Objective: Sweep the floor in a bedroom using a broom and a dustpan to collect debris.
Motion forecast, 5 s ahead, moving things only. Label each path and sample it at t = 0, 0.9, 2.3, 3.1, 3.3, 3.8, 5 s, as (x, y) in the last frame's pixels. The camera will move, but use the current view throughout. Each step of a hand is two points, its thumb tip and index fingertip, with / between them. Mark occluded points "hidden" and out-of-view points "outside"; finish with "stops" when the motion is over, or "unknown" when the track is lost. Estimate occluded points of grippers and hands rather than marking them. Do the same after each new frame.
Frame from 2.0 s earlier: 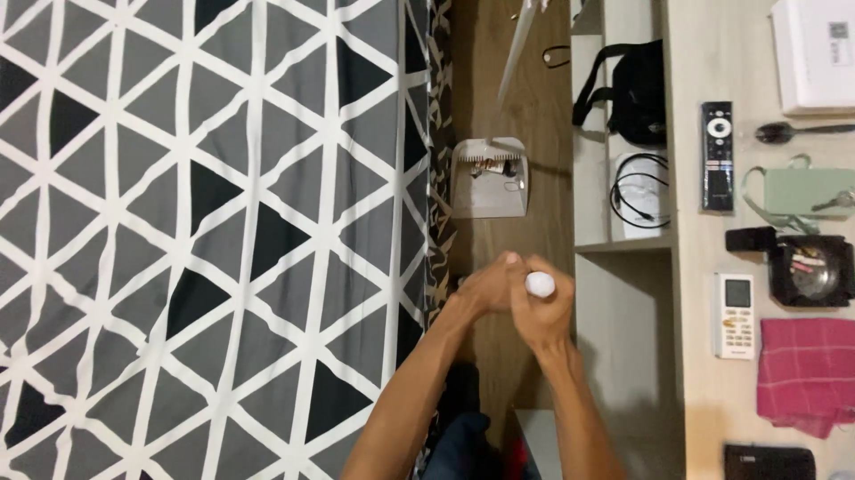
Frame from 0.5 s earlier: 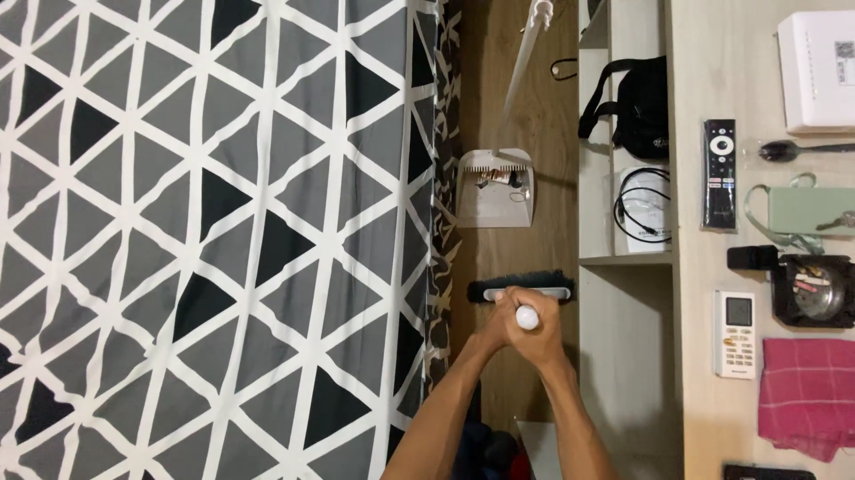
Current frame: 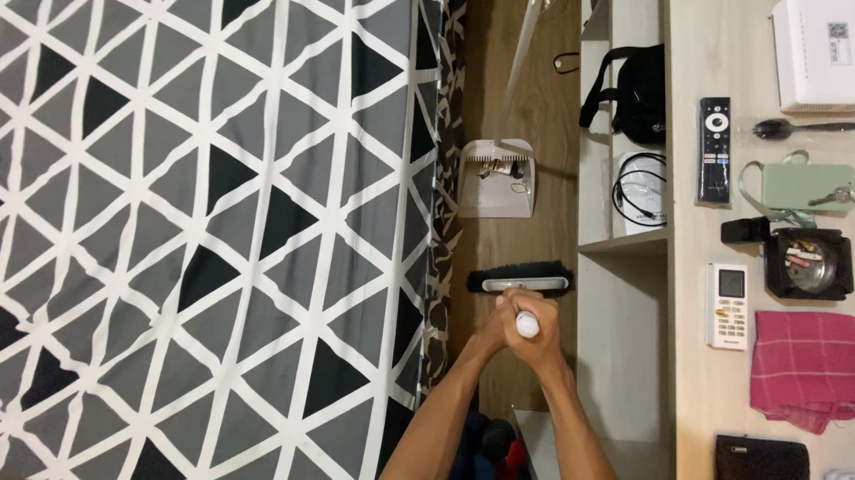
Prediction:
white broom with dark bristles: (526, 321) (524, 333) (522, 277) (539, 270) (529, 267) (527, 290) (532, 288)
left hand: (537, 319)/(533, 303) (536, 330)/(526, 332) (534, 260)/(523, 258) (544, 272)/(534, 263) (533, 274)/(527, 272) (544, 254)/(522, 262) (535, 291)/(525, 283)
right hand: (500, 297)/(516, 318) (497, 318)/(510, 337) (501, 251)/(514, 269) (513, 240)/(519, 257) (507, 242)/(514, 259) (507, 257)/(521, 278) (508, 262)/(517, 282)

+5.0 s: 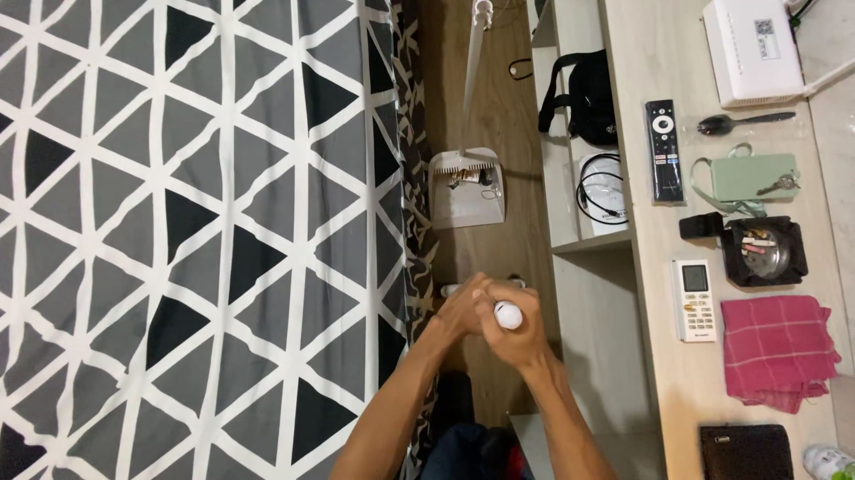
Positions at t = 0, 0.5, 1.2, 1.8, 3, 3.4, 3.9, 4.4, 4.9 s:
white broom with dark bristles: (508, 315) (502, 325) (516, 332) (499, 306) (503, 289) (512, 283) (501, 291) (512, 289) (508, 313)
left hand: (512, 313)/(501, 306) (511, 284)/(496, 291) (521, 352)/(514, 348) (508, 280)/(495, 281) (512, 259)/(496, 268) (513, 289)/(501, 286) (504, 266)/(492, 268) (512, 293)/(496, 289) (508, 280)/(493, 285)
right hand: (479, 295)/(491, 314) (471, 299)/(484, 319) (490, 328)/(492, 336) (469, 288)/(484, 305) (472, 264)/(485, 284) (479, 265)/(491, 283) (468, 267)/(485, 288) (476, 272)/(484, 286) (474, 292)/(490, 312)

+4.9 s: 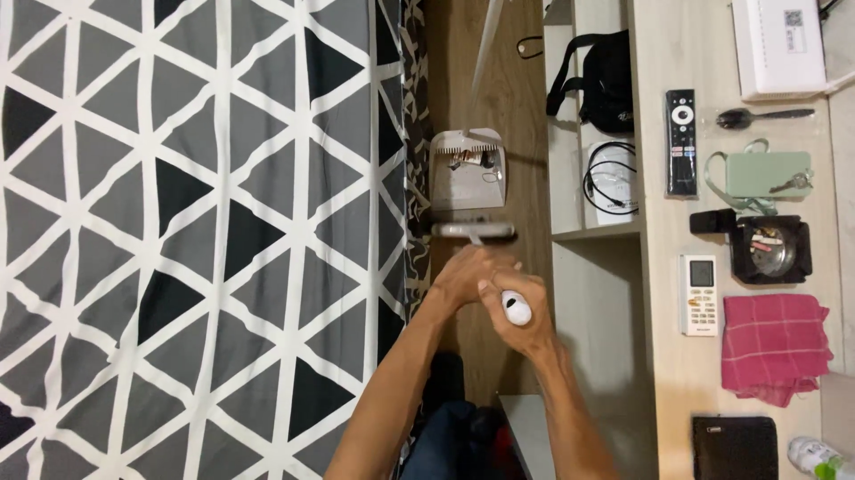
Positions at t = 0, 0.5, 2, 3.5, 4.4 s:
white broom with dark bristles: (516, 305) (538, 347) (539, 380) (524, 329) (535, 340)
left hand: (515, 271)/(500, 275) (538, 315)/(521, 311) (541, 391)/(535, 382) (521, 317)/(510, 309) (530, 310)/(514, 308)
right hand: (484, 284)/(500, 305) (502, 328)/(516, 351) (513, 384)/(519, 397) (494, 318)/(513, 336) (504, 320)/(518, 341)

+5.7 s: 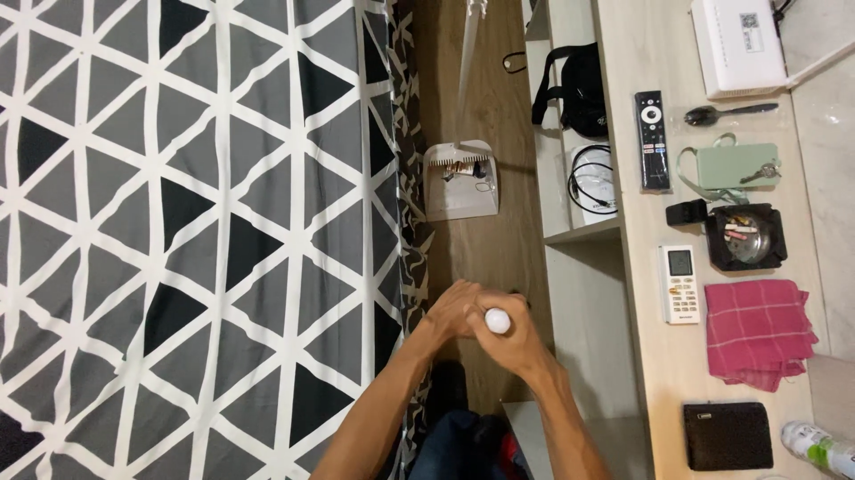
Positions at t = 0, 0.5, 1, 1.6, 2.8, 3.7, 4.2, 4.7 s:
white broom with dark bristles: (497, 320) (493, 335) (517, 392) outside (459, 478) (527, 291) (528, 289) (515, 312)
left hand: (495, 318)/(487, 311) (508, 292)/(490, 295) (511, 397)/(505, 391) (515, 477)/(506, 479) (466, 465)/(469, 447) (520, 263)/(517, 261) (524, 238)/(511, 260) (513, 270)/(500, 288)
right hand: (467, 310)/(485, 323) (460, 321)/(479, 337) (483, 409)/(494, 424) outside (431, 467)/(432, 466) (497, 265)/(506, 283) (495, 263)/(511, 280) (486, 294)/(500, 308)

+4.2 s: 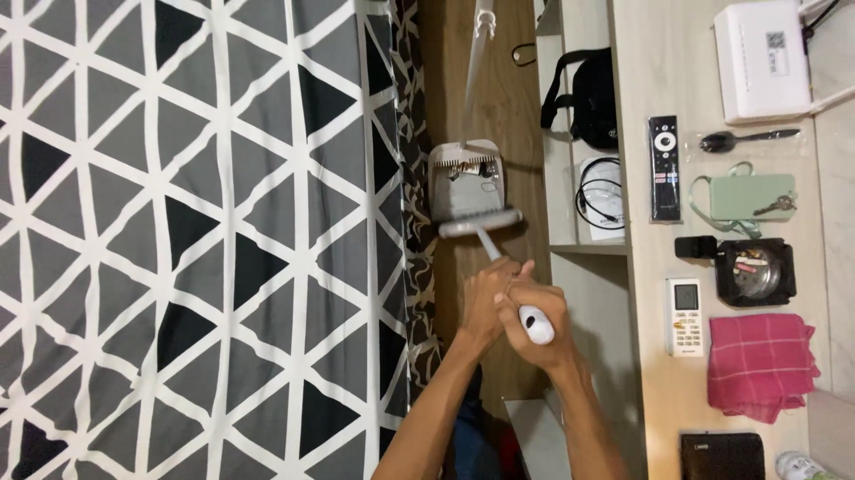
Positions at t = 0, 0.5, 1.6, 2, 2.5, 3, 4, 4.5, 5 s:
white broom with dark bristles: (534, 321) (520, 338) outside (488, 459) (508, 353) (518, 345) (510, 471) (495, 469) (501, 400)
left hand: (531, 267)/(518, 285) (519, 294)/(506, 309) outside (502, 422)/(488, 424) (511, 327)/(513, 320) (519, 285)/(506, 290) (514, 457)/(508, 442) (505, 442)/(502, 429) (519, 358)/(498, 365)
right hand: (502, 299)/(518, 317) (493, 322)/(506, 336) outside (461, 444)/(472, 461) (478, 337)/(489, 351) (488, 322)/(501, 341) (481, 470)/(488, 475) (471, 469)/(485, 478) (475, 386)/(493, 403)

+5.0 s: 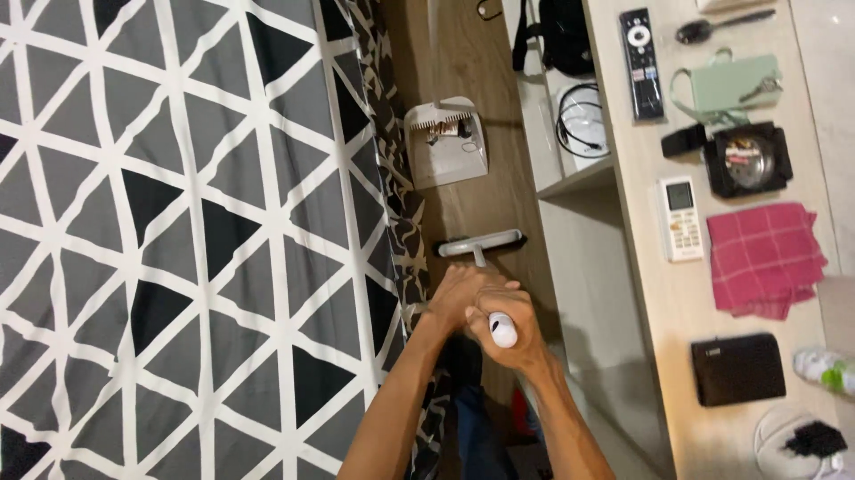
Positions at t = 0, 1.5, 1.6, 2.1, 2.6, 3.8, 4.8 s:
white broom with dark bristles: (502, 328) (502, 314) (513, 320) (512, 307) (515, 305) (485, 298) (494, 299)
left hand: (517, 287)/(497, 300) (507, 252)/(490, 260) (514, 258)/(496, 267) (517, 271)/(501, 284) (518, 242)/(502, 254) (497, 251)/(478, 261) (499, 239)/(482, 246)
right hand: (472, 310)/(492, 325) (467, 294)/(485, 309) (474, 300)/(495, 314) (475, 292)/(497, 307) (478, 279)/(494, 296) (449, 276)/(471, 291) (455, 271)/(475, 287)

